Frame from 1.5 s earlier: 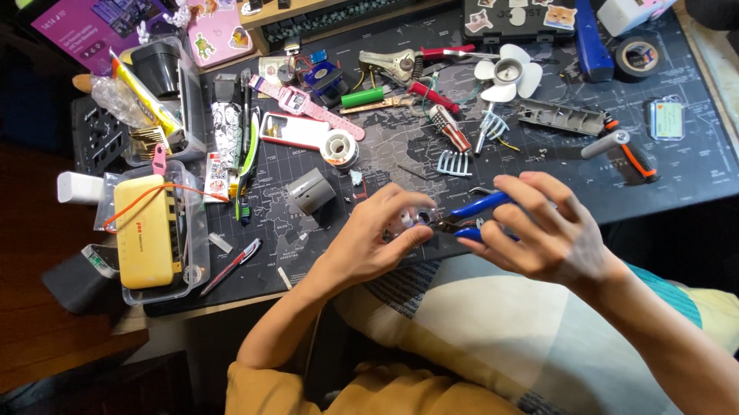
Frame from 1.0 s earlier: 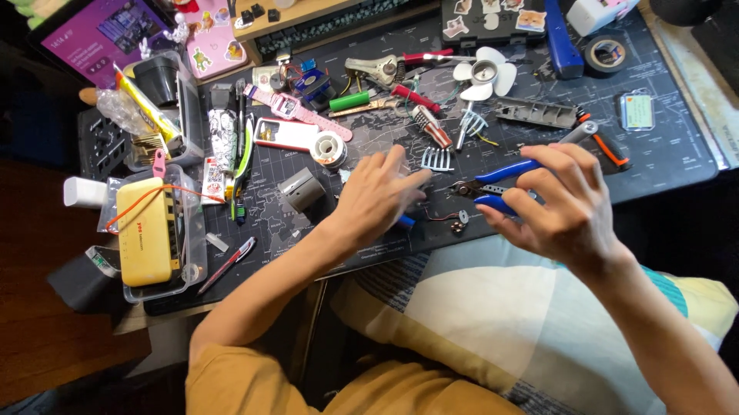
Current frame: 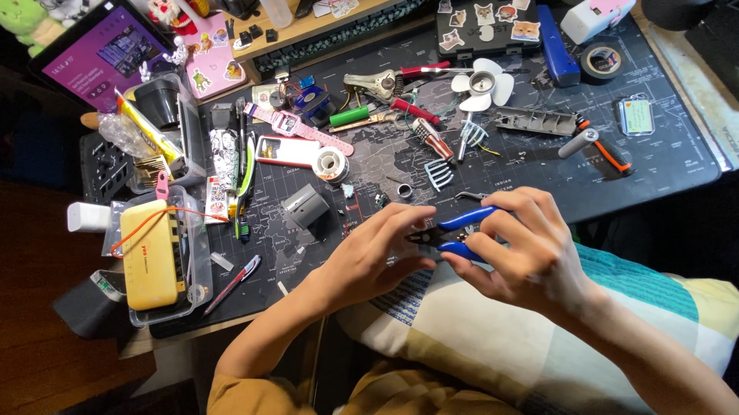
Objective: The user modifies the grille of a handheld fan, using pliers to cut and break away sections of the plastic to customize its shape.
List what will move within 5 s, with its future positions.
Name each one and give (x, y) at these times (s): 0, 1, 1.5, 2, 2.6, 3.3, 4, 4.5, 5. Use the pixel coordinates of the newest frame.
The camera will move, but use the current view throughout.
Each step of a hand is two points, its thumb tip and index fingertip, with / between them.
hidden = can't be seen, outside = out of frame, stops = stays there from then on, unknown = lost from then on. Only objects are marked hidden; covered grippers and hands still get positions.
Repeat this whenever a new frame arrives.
blue-handled cutting pliers: (454, 234) (458, 265) (460, 270) (459, 271) (501, 246) (468, 252) (454, 267) (458, 266) (467, 272)
small white plastic fan impeller: (397, 227) (408, 265) (413, 277) (413, 277) (460, 231) (423, 237) (405, 262) (412, 261) (415, 268)
left hand: (432, 266)/(431, 211) (422, 276)/(422, 250) (434, 282)/(420, 268) (431, 284)/(412, 274) (385, 256)/(389, 224) (435, 298)/(451, 315) (399, 230)/(431, 239) (407, 275)/(437, 239) (426, 287)/(419, 256)
right hand: (444, 254)/(476, 245) (458, 285)/(480, 278) (462, 290)/(480, 284) (456, 291)/(477, 283) (494, 268)/(511, 271) (463, 269)/(492, 270) (454, 284)/(484, 286) (460, 283)/(490, 283) (458, 293)/(499, 292)

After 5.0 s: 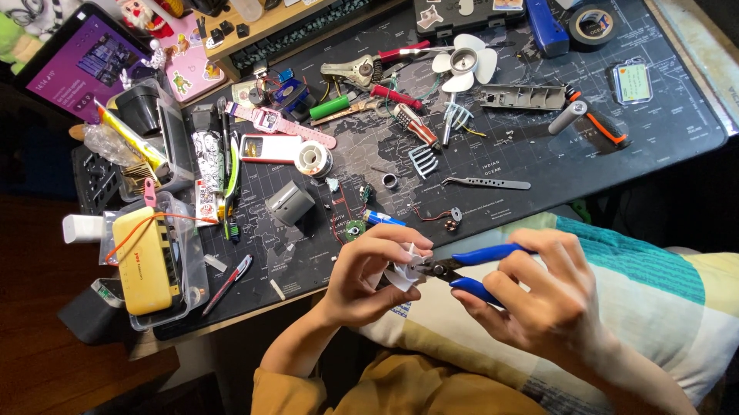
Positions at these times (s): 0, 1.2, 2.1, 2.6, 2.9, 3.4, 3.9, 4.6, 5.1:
blue-handled cutting pliers: (462, 270) (454, 266) (459, 252) (458, 253) (459, 257) (446, 273) (442, 259) (454, 240) (455, 234)
small white plastic fan impeller: (404, 270) (400, 265) (408, 247) (409, 241) (412, 257) (397, 258) (393, 250) (403, 237) (402, 225)
left hand: (417, 289)/(407, 258) (432, 294)/(421, 232) (423, 267)/(422, 221) (415, 289)/(433, 303) (423, 244)/(424, 232) (397, 273)/(430, 266) (405, 271)/(409, 235) (424, 256)/(417, 211) (392, 202)/(423, 210)
right hand: (453, 293)/(496, 288) (446, 287)/(486, 280) (454, 265)/(490, 271) (451, 264)/(483, 274) (451, 262)/(482, 281) (441, 263)/(466, 291) (432, 268)/(462, 279) (445, 247)/(476, 260) (442, 246)/(476, 255)

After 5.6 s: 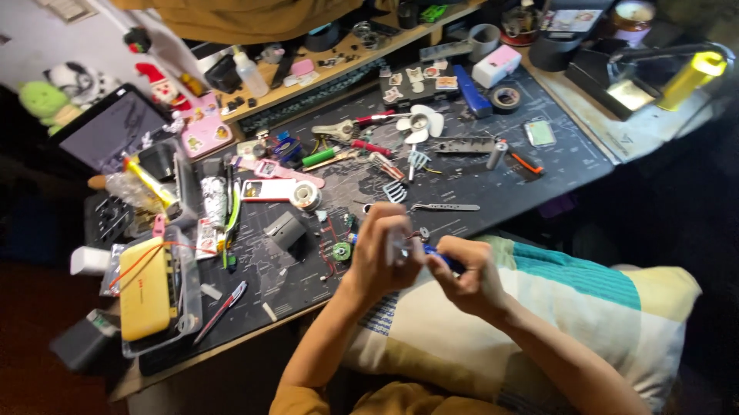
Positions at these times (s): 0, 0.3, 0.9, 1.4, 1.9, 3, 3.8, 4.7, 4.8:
blue-handled cutting pliers: (434, 254) (440, 257) (413, 249) (435, 241) (432, 265) stops
small white plastic fan impeller: (400, 247) hidden hidden hidden (387, 255) hidden hidden (394, 260) (393, 260)
left hand: (415, 237)/(410, 236) (419, 219)/(408, 246) (377, 210)/(389, 242) (311, 226)/(331, 247) (346, 229)/(381, 237) (399, 247)/(412, 253) (375, 246)/(388, 255) (410, 274)/(399, 239) (412, 274)/(396, 249)
right hand: (428, 255)/(444, 272) (425, 254)/(440, 274) (415, 253)/(423, 274) (442, 244)/(448, 272) (422, 280)/(456, 291) (425, 279)/(455, 283) (422, 279)/(452, 287) stops

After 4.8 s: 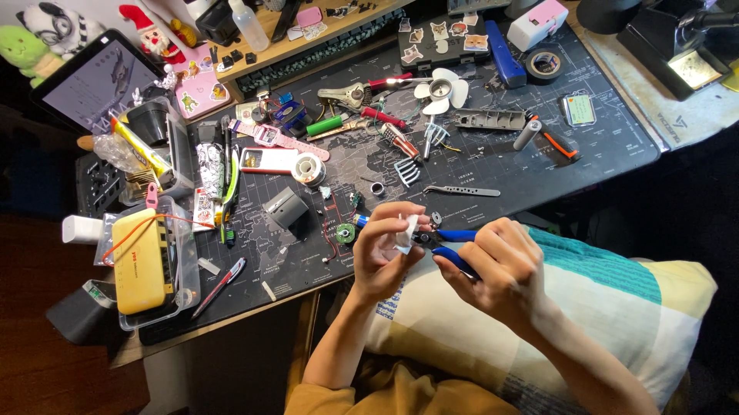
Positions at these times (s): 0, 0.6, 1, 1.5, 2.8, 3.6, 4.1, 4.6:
blue-handled cutting pliers: (448, 243) (446, 246) (449, 248) (451, 256) (437, 239) (554, 161) (587, 147) (619, 133)
small white plastic fan impeller: (406, 234) (402, 237) (406, 235) (408, 241) (398, 231) (289, 236) (213, 248) (250, 228)
left hand: (426, 250)/(410, 223) (416, 266)/(409, 211) (412, 270)/(418, 225) (409, 223)/(423, 231) (371, 240)/(393, 226) (274, 251)/(288, 216) (246, 245)/(215, 231) (261, 230)/(249, 215)
right hand: (436, 256)/(464, 264) (437, 258)/(467, 267) (441, 253)/(470, 272) (446, 254)/(472, 281) (434, 252)/(465, 264) (574, 192)/(554, 192) unknown

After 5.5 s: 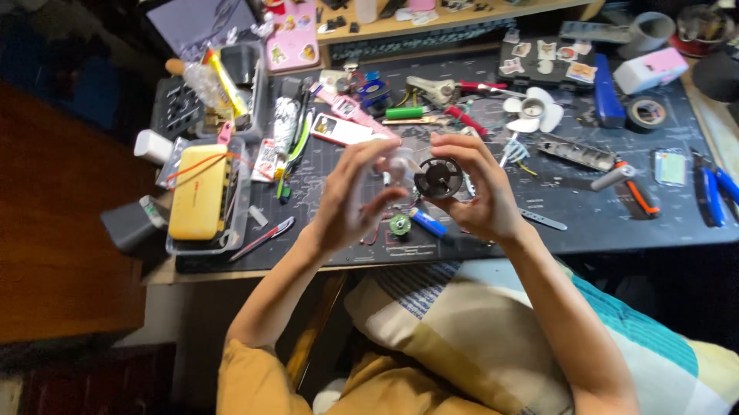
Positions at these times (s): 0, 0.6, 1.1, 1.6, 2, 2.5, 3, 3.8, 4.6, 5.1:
small white plastic fan impeller: (396, 168) (445, 174) (433, 168) (436, 179) (455, 185) (456, 184) (446, 188) hidden hidden hidden
gray cylindrical fan housing: (439, 179) (458, 181) (471, 164) (451, 165) (449, 167) (449, 167) (445, 176) (443, 175) (458, 181) (445, 165)
left hand: (411, 195)/(397, 142) (443, 189)/(452, 169) (429, 171)/(427, 154) (448, 192)/(452, 181) (451, 186)/(457, 181) (451, 180)/(452, 176) (454, 186)/(457, 183) (452, 179)/(444, 159) (453, 202)/(471, 152) (451, 180)/(454, 139)
right hand: (415, 197)/(430, 151) (437, 185)/(457, 152) (491, 175)/(486, 133) (483, 158)/(444, 152) (482, 160)/(443, 154) (477, 165)/(441, 170) (470, 160)/(433, 179) (478, 164)/(436, 178) (488, 155)/(450, 175) (459, 195)/(465, 170)

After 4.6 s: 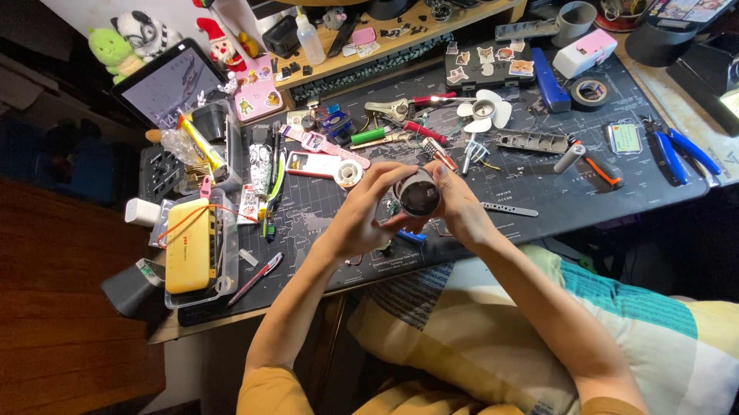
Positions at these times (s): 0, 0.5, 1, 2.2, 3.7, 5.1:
gray cylindrical fan housing: (418, 194) (401, 182) (401, 178) (409, 179) (385, 168) (396, 181)
left hand: (414, 215)/(415, 166) (406, 195)/(396, 158) (409, 191)/(395, 156) (412, 188)/(405, 163) (386, 188)/(390, 148) (375, 177)/(395, 156)
right hand: (436, 166)/(408, 190) (413, 208)/(415, 184) (414, 210)/(420, 193) (418, 185)/(417, 175) (415, 186)/(416, 165) (427, 180)/(417, 172)

